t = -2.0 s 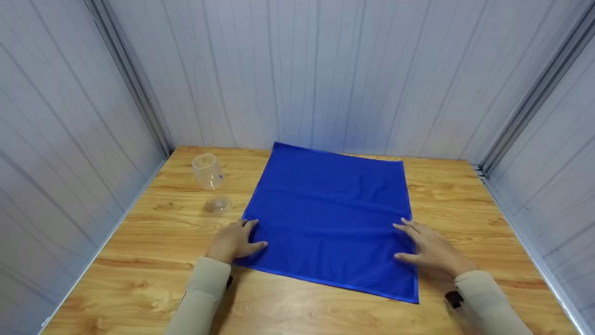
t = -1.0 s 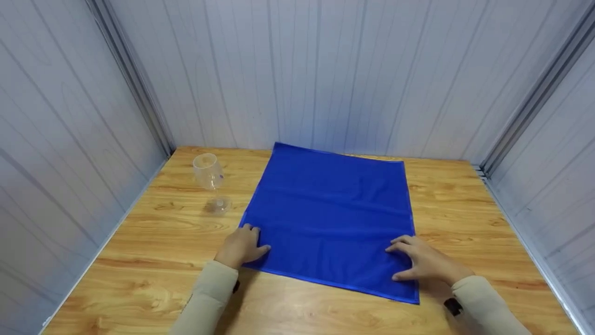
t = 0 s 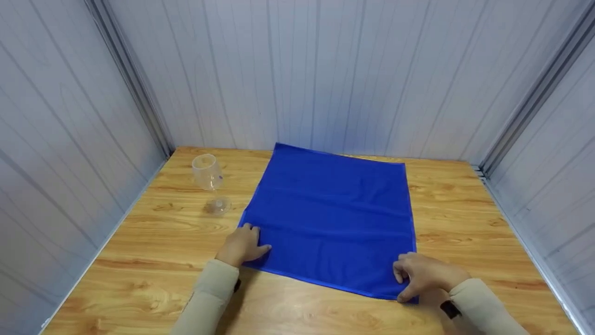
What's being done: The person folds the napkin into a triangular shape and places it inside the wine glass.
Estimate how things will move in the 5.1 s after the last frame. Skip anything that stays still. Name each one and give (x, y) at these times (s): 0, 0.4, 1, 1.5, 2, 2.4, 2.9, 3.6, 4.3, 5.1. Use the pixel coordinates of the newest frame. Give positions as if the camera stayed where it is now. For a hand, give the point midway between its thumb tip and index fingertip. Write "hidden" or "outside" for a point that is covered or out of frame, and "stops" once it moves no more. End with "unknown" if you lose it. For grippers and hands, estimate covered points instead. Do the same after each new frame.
left hand: (260, 237) (260, 236) (259, 237) (260, 238) (259, 237) (259, 237) (262, 234) (261, 224) stops
right hand: (399, 290) (406, 278) (390, 243) (369, 219) (359, 214) (359, 219) (360, 222) (361, 233) (365, 241) (348, 212)

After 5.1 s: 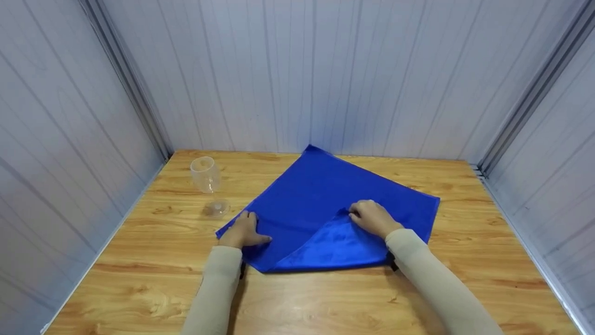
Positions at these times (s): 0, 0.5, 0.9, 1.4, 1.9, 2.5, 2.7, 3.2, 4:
blue cloth napkin: (330, 218) (329, 218) (332, 219) (335, 222) stops
right hand: (347, 213) (346, 215) (348, 217) (353, 223) (356, 230) (352, 221) (346, 212) (342, 201) (348, 209)

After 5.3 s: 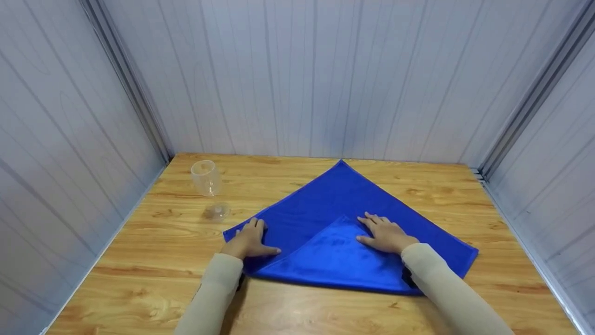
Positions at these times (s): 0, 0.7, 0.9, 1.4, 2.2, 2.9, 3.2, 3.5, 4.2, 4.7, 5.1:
left hand: (271, 238) (271, 243) (271, 243) (272, 243) (267, 240) (269, 240) (269, 241) (269, 241) (268, 245) (267, 249) (266, 251)
right hand: (354, 226) (355, 234) (353, 236) (358, 229) (353, 197) (358, 206) (360, 210) (360, 211) (361, 218) (363, 223) (364, 222)

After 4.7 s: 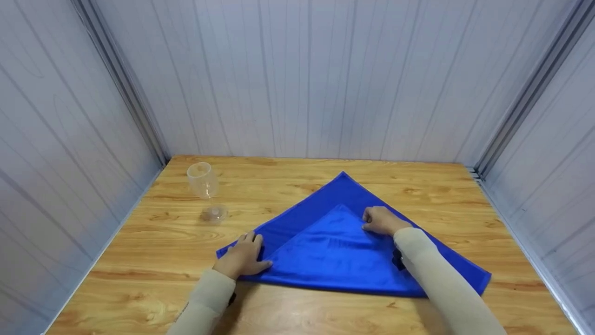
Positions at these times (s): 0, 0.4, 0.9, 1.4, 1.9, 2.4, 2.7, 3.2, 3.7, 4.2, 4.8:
left hand: (264, 250) (263, 252) (262, 250) (262, 245) (262, 244) (262, 245) (261, 246) (261, 248) (260, 251) (260, 257) (257, 260)
right hand: (360, 223) (361, 222) (362, 215) (363, 202) (367, 202) (367, 209) (367, 210) (368, 211) (368, 214) stops

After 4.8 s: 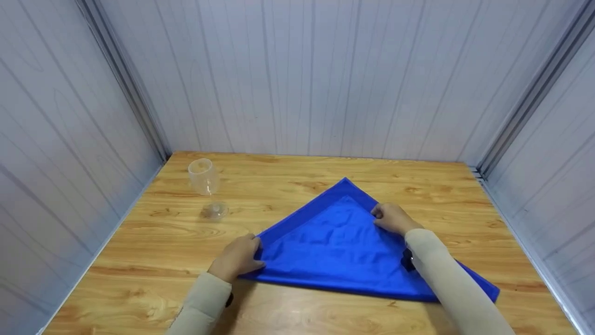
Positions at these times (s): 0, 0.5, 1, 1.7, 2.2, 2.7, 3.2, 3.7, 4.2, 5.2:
left hand: (258, 258) (256, 252) (257, 242) (261, 234) (255, 236) (253, 238) (254, 237) (256, 236) (263, 237) (322, 274)
right hand: (370, 217) (370, 217) (372, 211) (373, 198) (378, 208) (380, 206) (380, 205) (381, 205) (382, 207) (375, 216)

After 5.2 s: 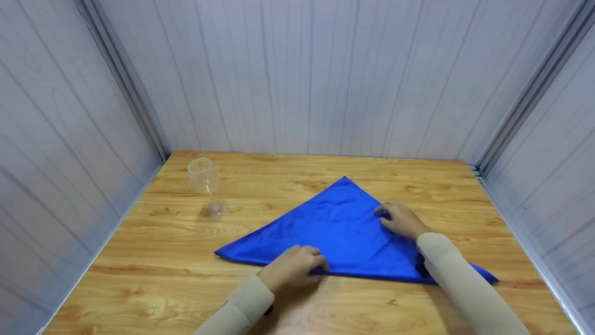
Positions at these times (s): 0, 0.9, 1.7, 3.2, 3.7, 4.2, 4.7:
blue cloth napkin: (345, 241) (345, 241) (346, 237) (349, 220) (350, 221) (351, 220) (352, 214)
left hand: (321, 272) (336, 272) (331, 264) (317, 239) (331, 245) (329, 241) (320, 231)

